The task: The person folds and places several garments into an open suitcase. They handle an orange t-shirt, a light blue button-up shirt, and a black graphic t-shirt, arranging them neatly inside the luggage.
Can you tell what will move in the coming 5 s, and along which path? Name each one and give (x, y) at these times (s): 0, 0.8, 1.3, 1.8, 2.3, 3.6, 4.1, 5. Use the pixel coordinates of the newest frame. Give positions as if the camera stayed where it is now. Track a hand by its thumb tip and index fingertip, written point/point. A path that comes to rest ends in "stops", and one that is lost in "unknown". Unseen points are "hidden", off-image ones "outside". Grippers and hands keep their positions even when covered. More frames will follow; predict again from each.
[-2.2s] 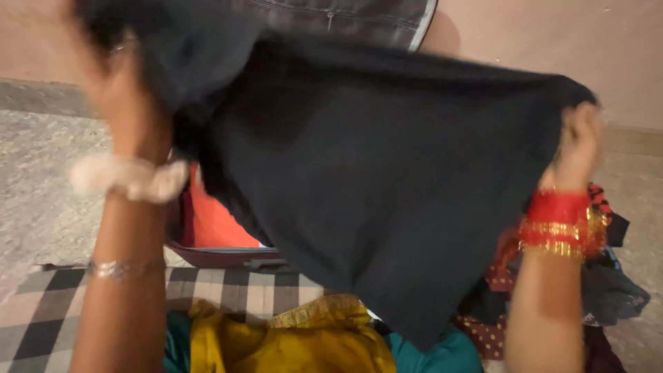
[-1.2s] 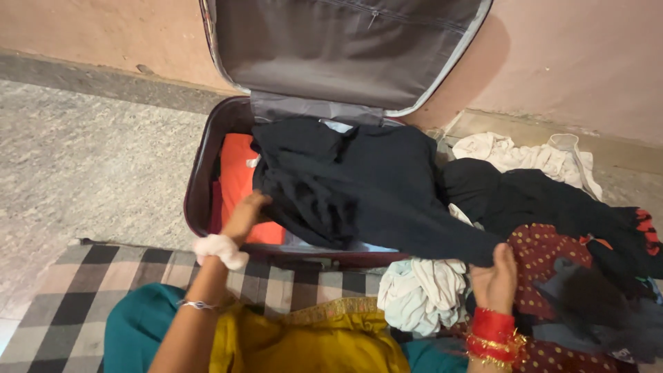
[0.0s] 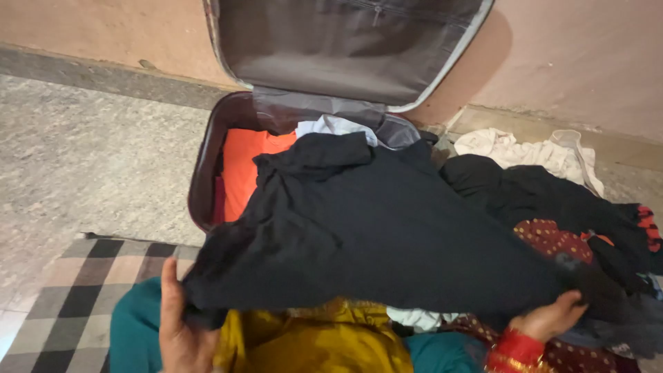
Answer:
black graphic t-shirt: (363, 236) (356, 228) (347, 208) (355, 80) (343, 221) (346, 222) (345, 222) (337, 211)
left hand: (198, 289)/(207, 259) (284, 272)/(299, 267) (242, 208)/(249, 186) (134, 65)/(141, 35) (205, 283)/(223, 269) (204, 289)/(222, 273) (213, 272)/(237, 259) (414, 204)/(406, 174)
right hand: (572, 288)/(576, 277) (455, 284)/(439, 270) (528, 225)/(507, 209) outside/(649, 113) (509, 291)/(494, 281) (527, 287)/(518, 290) (534, 296)/(522, 300) (467, 190)/(462, 181)

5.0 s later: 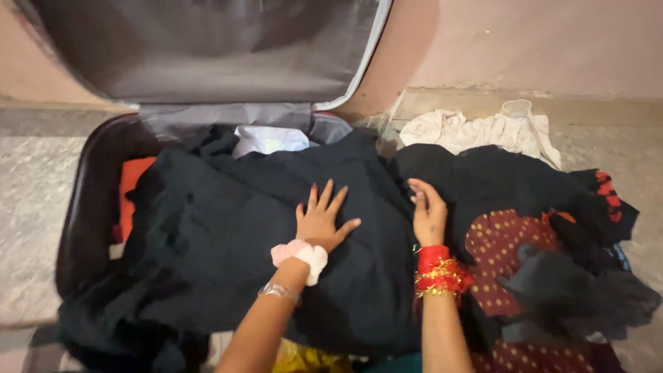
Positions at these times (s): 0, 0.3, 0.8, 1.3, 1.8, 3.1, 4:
black graphic t-shirt: (269, 243) (266, 244) (284, 235) (277, 244) (279, 248) (298, 238) (307, 236)
left hand: (358, 221)/(344, 186) (353, 227)/(340, 197) (357, 217)/(343, 190) (352, 216)/(331, 191) (350, 216)/(330, 193) (333, 204)/(305, 182) (243, 145)/(243, 145)
right hand: (419, 190)/(412, 180) (389, 162)/(384, 154) (419, 115)/(423, 112) (398, 139)/(393, 155) (402, 146)/(401, 147) (455, 107)/(457, 94) (465, 141)/(469, 127)

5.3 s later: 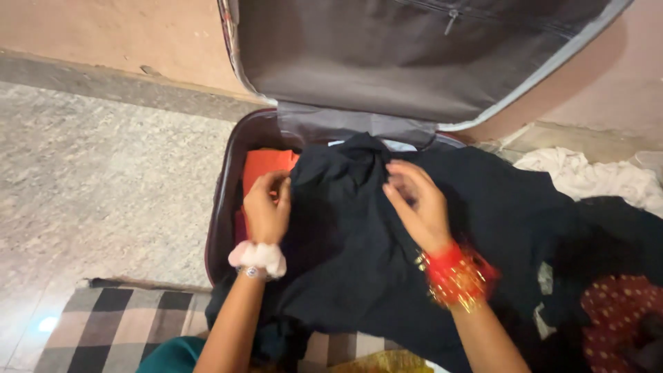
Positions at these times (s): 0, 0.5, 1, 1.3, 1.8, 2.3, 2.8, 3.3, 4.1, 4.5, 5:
black graphic t-shirt: (383, 249) (398, 244) (400, 271) (405, 294) (396, 287) (383, 277) (402, 260) (391, 236) (400, 237) (388, 261) (387, 264)
left hand: (287, 184)/(285, 178) (337, 318)/(344, 324) (244, 364)/(269, 322) outside/(199, 353) outside (171, 356)/(175, 333) (163, 324)/(184, 298) (251, 292)/(238, 275) (211, 247)/(227, 231) (165, 319)/(182, 304) (162, 327)/(178, 313)
right hand: (393, 194)/(394, 176) (438, 329)/(411, 326) (550, 370)/(527, 340) outside/(602, 368) outside (462, 357)/(436, 348) (583, 330)/(602, 326) (505, 307)/(511, 310) (525, 302)/(516, 314) (555, 334)/(542, 338) (568, 338)/(562, 327)

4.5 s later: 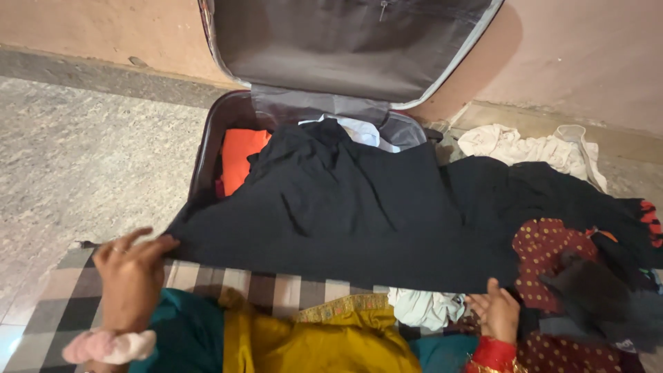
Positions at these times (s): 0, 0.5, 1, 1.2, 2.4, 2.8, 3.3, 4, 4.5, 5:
black graphic t-shirt: (347, 218) (345, 219) (341, 220) (344, 220) (326, 211) (321, 212) (319, 209) (318, 224) (325, 222) (336, 218)
left hand: (163, 251)/(175, 239) (160, 259)/(173, 247) (157, 272)/(170, 259) (170, 259)/(183, 255) (257, 194)/(270, 182) (303, 185)/(303, 176) (302, 193)/(307, 160) (299, 184)/(298, 176) (272, 162)/(280, 161) (268, 159)/(276, 157)
right hand: (494, 279)/(486, 286) (503, 280)/(501, 275) (473, 308)/(505, 293) (491, 295)/(492, 273) (430, 205)/(433, 195) (328, 133)/(346, 152) (336, 107)/(343, 101) (439, 171)/(429, 144) (432, 188)/(421, 171) (463, 175)/(476, 173)

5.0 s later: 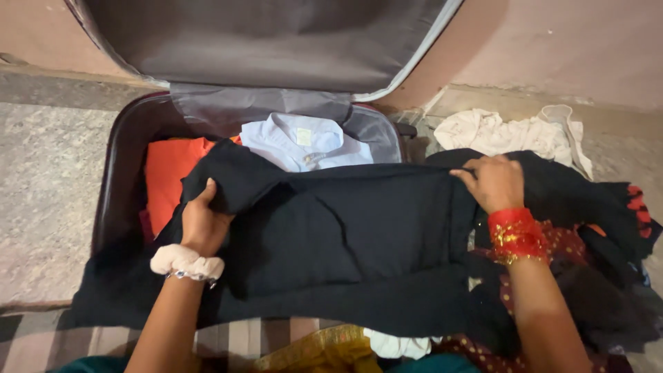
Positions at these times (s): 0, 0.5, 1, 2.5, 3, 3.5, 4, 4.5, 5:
black graphic t-shirt: (306, 243) (303, 257) (308, 270) (300, 262) (302, 266) (297, 260) (300, 255) (308, 260) (309, 259)
left hand: (210, 178)/(222, 171) (190, 207)/(201, 198) (173, 230)/(136, 208) (209, 188)/(195, 194) (179, 149)/(175, 154) (185, 164)/(176, 150) (198, 174)/(176, 159) (277, 211)/(280, 205) (329, 244)/(331, 229)
right hand: (454, 175)/(469, 171) (465, 248)/(470, 230) (467, 275)/(474, 257) (474, 261)/(475, 251) (491, 266)/(490, 253) (496, 267)/(495, 256) (470, 275)/(476, 255) (503, 273)/(490, 253) (475, 223)/(472, 208)

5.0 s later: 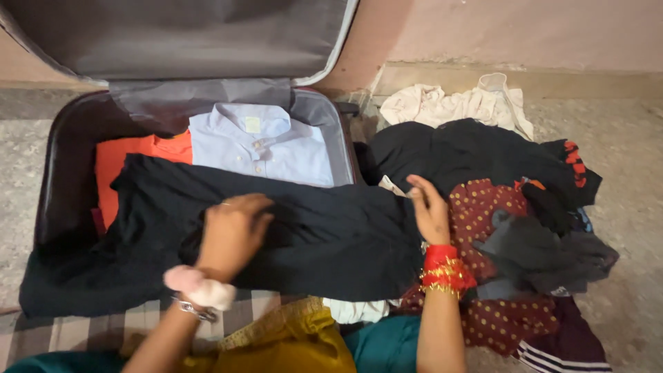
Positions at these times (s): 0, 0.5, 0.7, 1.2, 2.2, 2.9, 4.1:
black graphic t-shirt: (254, 236) (239, 238) (239, 235) (255, 237) (254, 240) (138, 244) (216, 232)
left hand: (267, 218)/(269, 204) (349, 263)/(348, 245) (374, 290)/(380, 271) (412, 296)/(407, 295) (304, 283)/(307, 281) (102, 276)/(96, 284) (62, 241)/(39, 217)
right hand: (415, 193)/(413, 180) (399, 197)/(400, 194) (402, 195)/(406, 189) (428, 202)/(432, 194) (404, 130)/(397, 108) (201, 198)/(202, 184) (280, 204)/(305, 219)

